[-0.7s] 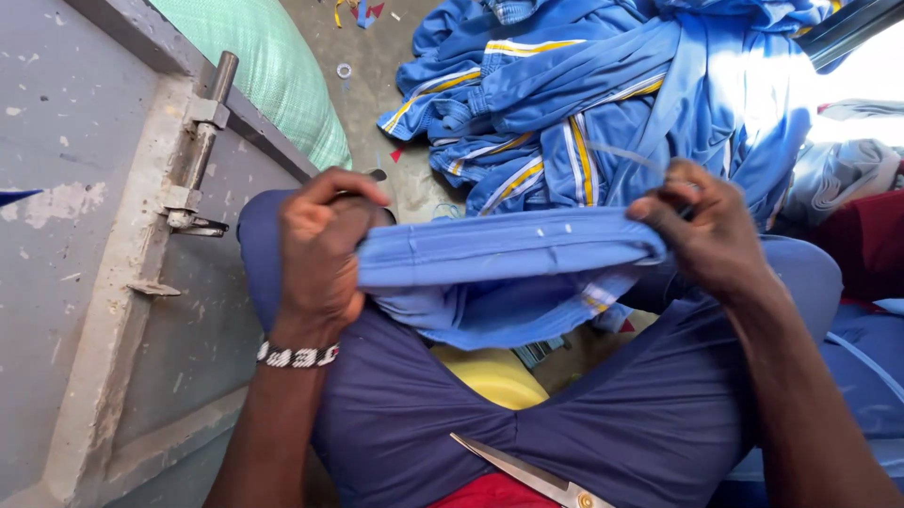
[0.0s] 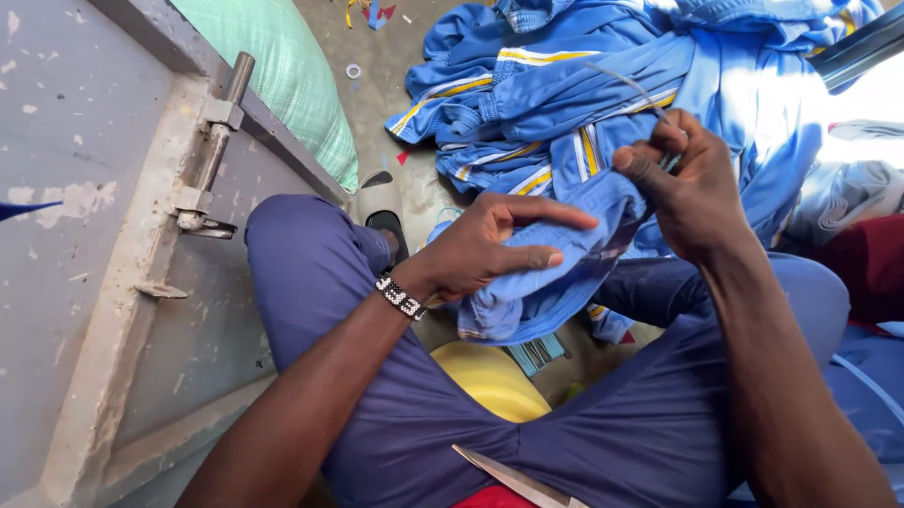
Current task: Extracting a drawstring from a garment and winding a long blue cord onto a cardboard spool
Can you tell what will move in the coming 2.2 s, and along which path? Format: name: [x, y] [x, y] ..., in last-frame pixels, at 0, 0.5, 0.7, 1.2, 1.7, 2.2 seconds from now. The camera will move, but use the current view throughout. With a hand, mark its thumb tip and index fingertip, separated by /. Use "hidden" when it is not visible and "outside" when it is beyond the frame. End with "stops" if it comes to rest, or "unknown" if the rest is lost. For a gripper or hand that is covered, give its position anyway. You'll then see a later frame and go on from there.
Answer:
light blue garment with striped trim: [551, 261] [503, 249] [510, 269] [508, 270] [521, 255] [524, 249]
thin blue drawstring: [636, 89] [581, 238] [546, 219] hidden hidden hidden
left hand: [559, 255]/[589, 217] [531, 233]/[550, 179] [537, 232]/[560, 187] [530, 245]/[537, 209] [520, 211]/[516, 208] [508, 231]/[497, 196]
right hand: [614, 160]/[673, 158] [588, 179]/[635, 211] [557, 202]/[582, 221] [511, 217]/[494, 190] [534, 202]/[531, 189] [550, 178]/[550, 186]

